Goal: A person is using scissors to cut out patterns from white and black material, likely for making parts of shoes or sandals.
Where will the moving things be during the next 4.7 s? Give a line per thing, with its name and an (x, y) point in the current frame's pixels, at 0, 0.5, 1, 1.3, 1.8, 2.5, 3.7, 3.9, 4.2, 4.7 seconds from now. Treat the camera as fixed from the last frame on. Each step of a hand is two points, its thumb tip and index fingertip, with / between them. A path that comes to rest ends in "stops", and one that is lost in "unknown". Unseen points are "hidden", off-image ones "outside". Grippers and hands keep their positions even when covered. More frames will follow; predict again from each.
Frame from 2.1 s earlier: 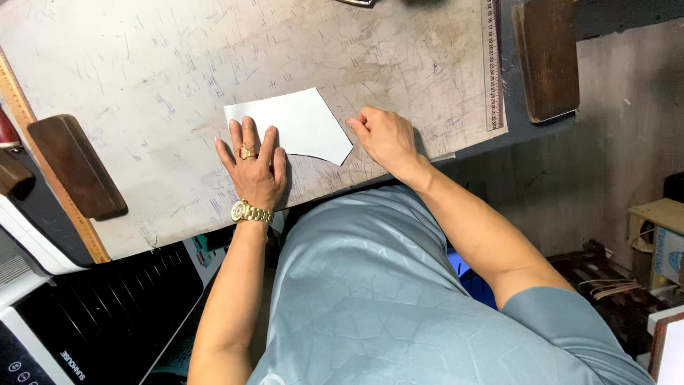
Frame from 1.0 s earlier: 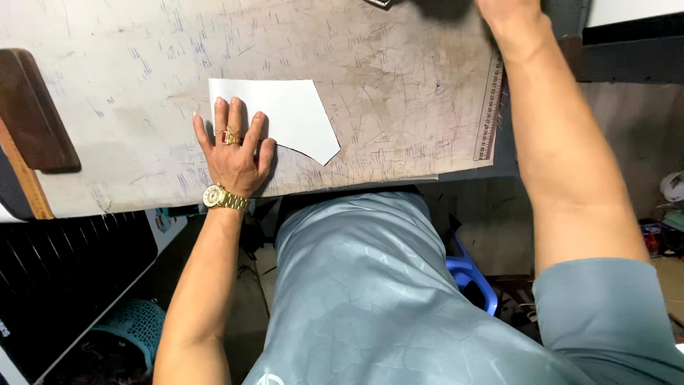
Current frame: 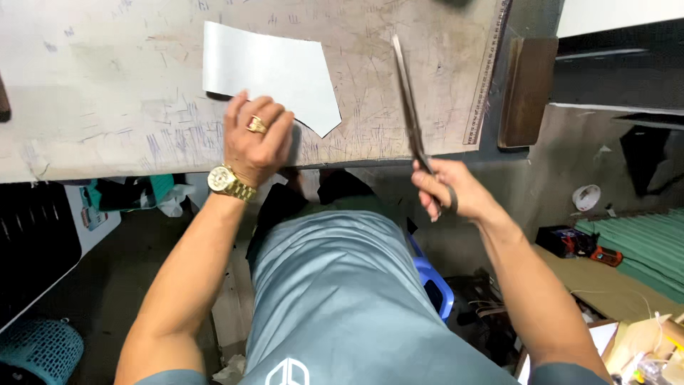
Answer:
large metal scissors: (414, 134) (374, 188) (364, 176) (359, 177) (358, 175) (353, 169) (363, 169) (355, 162) (350, 163) (431, 175)
left hand: (289, 115)/(291, 111) (337, 132)/(331, 125) (332, 121)/(329, 124) (331, 119)/(329, 122) (322, 117)/(328, 121) (332, 122)/(331, 123) (326, 117)/(326, 115) (327, 119)/(327, 116) (326, 119)/(327, 115) (382, 134)/(386, 108)
right hand: (413, 168)/(418, 184) (395, 221)/(398, 243) (371, 221)/(371, 231) (356, 218)/(355, 212) (356, 214)/(355, 215) (355, 214)/(351, 215) (374, 203)/(373, 227) (357, 200)/(356, 215) (345, 203)/(347, 206) (419, 224)/(406, 214)

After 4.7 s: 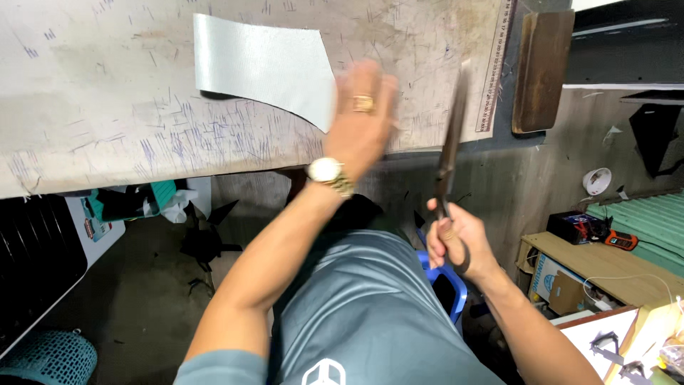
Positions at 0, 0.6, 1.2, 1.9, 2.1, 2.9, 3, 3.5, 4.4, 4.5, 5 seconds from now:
white and black fabric pattern piece: (269, 64) (269, 64) (280, 62) (280, 71) (281, 72) (283, 74) (283, 74) (282, 75) stops
large metal scissors: (447, 166) (424, 155) (340, 202) (276, 196) (277, 189) (274, 185) (275, 185) (278, 181) (359, 236) (376, 239) (408, 156)
left hand: (391, 126)/(395, 97) (297, 106)/(298, 99) (318, 114)/(330, 116) (306, 103)/(330, 108) (309, 102)/(330, 107) (310, 103)/(330, 106) (309, 103)/(331, 106) (308, 104)/(330, 105) (332, 114)/(345, 108) (346, 139)/(362, 107) (280, 81)/(288, 70)
right hand: (436, 219)/(422, 209) (424, 198)/(422, 184) (314, 242)/(317, 236) (236, 221)/(230, 220) (231, 205)/(230, 210) (230, 193)/(231, 204) (231, 193)/(232, 204) (232, 188)/(234, 199) (329, 230)/(314, 235) (343, 233)/(336, 237) (389, 192)/(405, 186)

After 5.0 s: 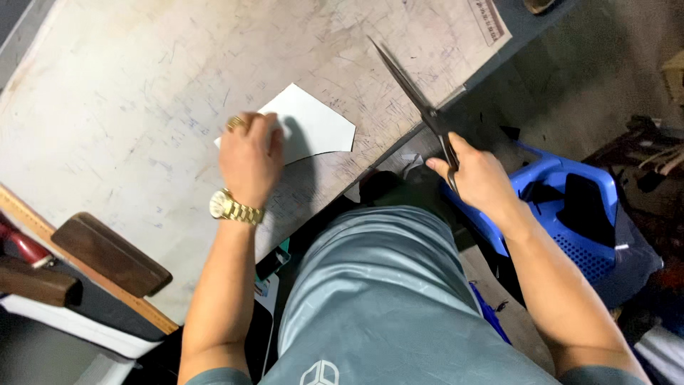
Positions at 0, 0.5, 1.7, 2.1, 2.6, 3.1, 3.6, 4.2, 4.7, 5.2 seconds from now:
white and black fabric pattern piece: (294, 124) (290, 128) (232, 149) (227, 151) (228, 153) (225, 152) stops
large metal scissors: (430, 115) (357, 62) stops
left hand: (289, 137)/(288, 126) (267, 131)/(247, 107) (231, 174)/(222, 163) (218, 195)/(201, 175) (225, 194)/(209, 172) (220, 199)/(219, 172) (219, 196)/(219, 174) (226, 200)/(220, 180) (247, 190)/(227, 178) (272, 188)/(269, 184)
right hand: (430, 160)/(445, 142) (404, 110)/(398, 90) (324, 146)/(325, 143) (344, 126)/(343, 125) (290, 192)/(287, 190) (296, 204)/(291, 196) (302, 192)/(294, 187) (316, 176)/(312, 174) (321, 168)/(319, 166) (359, 126)/(357, 125)

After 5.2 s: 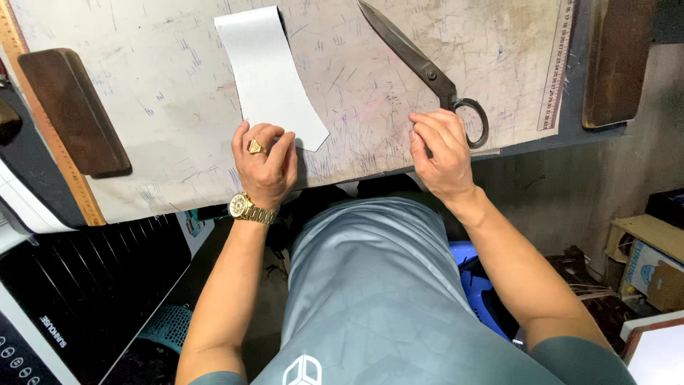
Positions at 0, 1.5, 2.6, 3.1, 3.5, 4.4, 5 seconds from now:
white and black fabric pattern piece: (267, 81) (284, 127) (244, 105) (246, 104) (251, 110) (251, 110) (244, 105)
large metal scissors: (432, 76) (432, 76) (432, 76) (432, 76) (431, 73) (417, 134) (390, 181)
dark wooden block weight: (75, 112) (75, 112) (75, 112) (75, 112) (75, 112) (71, 110) (171, 123)
left hand: (293, 140)/(294, 135) (223, 116)/(224, 117) (235, 107)/(233, 103) (227, 99)/(225, 94) (235, 107)/(234, 102) (111, 121)/(47, 111) (299, 149)/(291, 140)
right hand: (410, 131)/(409, 129) (322, 154)/(315, 152) (271, 129)/(261, 122) (276, 128)/(271, 119) (429, 122)/(430, 111) (412, 185)/(416, 173) (406, 225)/(405, 215)

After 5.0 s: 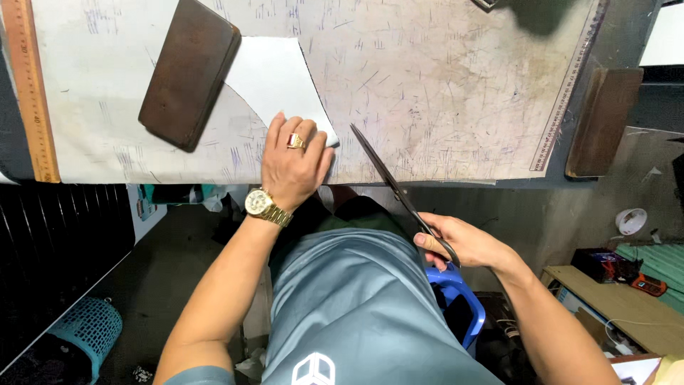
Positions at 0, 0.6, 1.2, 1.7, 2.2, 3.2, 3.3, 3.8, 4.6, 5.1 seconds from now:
large metal scissors: (399, 192) (395, 207) (360, 181) (358, 182) (352, 173) (339, 148) (339, 145) (339, 145) (334, 135) (332, 135)
right hand: (414, 237)/(409, 228) (417, 237)/(422, 260) (363, 228)/(370, 238) (355, 225)/(359, 224) (344, 218)/(349, 218) (326, 195)/(338, 195) (323, 190)/(336, 192) (323, 188)/(335, 188) (317, 175)/(328, 181) (313, 177)/(327, 181)

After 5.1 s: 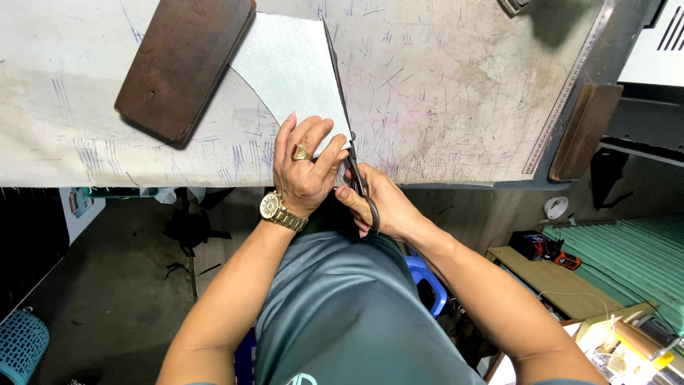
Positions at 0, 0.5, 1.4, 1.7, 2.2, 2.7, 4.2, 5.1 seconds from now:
white and black fabric pattern piece: (294, 73) (300, 71) (299, 83) (304, 82) (306, 81) (306, 80) (302, 80) (300, 82)
large metal scissors: (349, 137) (423, 147) (444, 166) (405, 193) (352, 227) (349, 234) (336, 219) (382, 229)
left hand: (349, 151)/(345, 136) (358, 151)/(347, 125) (367, 161)/(378, 152) (331, 161)/(344, 156) (330, 156)/(353, 147) (340, 159)/(357, 148) (338, 156)/(356, 147) (343, 161)/(353, 145)
right hand: (337, 185)/(344, 186) (396, 186)/(391, 184) (436, 212)/(433, 196) (396, 234)/(390, 222) (340, 274)/(338, 263) (342, 274)/(326, 285) (307, 261)/(313, 256) (354, 259)/(351, 255)

